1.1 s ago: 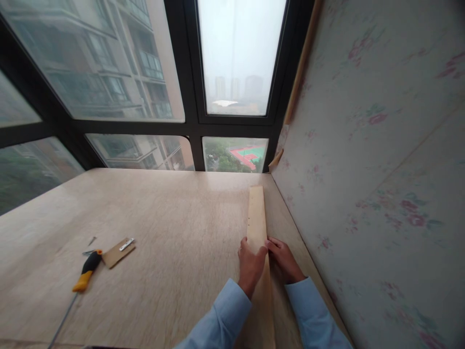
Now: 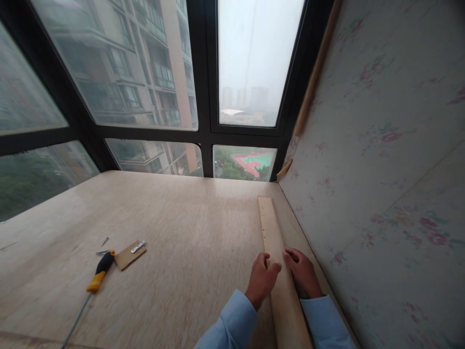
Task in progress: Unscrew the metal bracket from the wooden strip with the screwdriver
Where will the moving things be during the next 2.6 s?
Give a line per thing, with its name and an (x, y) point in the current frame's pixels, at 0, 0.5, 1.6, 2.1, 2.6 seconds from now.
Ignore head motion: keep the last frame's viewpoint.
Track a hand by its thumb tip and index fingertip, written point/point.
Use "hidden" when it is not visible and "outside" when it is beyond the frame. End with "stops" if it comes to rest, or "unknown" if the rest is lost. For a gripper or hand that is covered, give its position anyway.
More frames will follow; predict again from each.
yellow and black screwdriver: (94, 284) (94, 284) (94, 284) (91, 287) (124, 266)
left hand: (278, 265)/(271, 256) (262, 260)/(262, 259) (93, 303)/(80, 296) (93, 293)/(85, 285) (127, 273)/(117, 268)
right hand: (285, 252)/(283, 249) (294, 254)/(291, 254) unknown

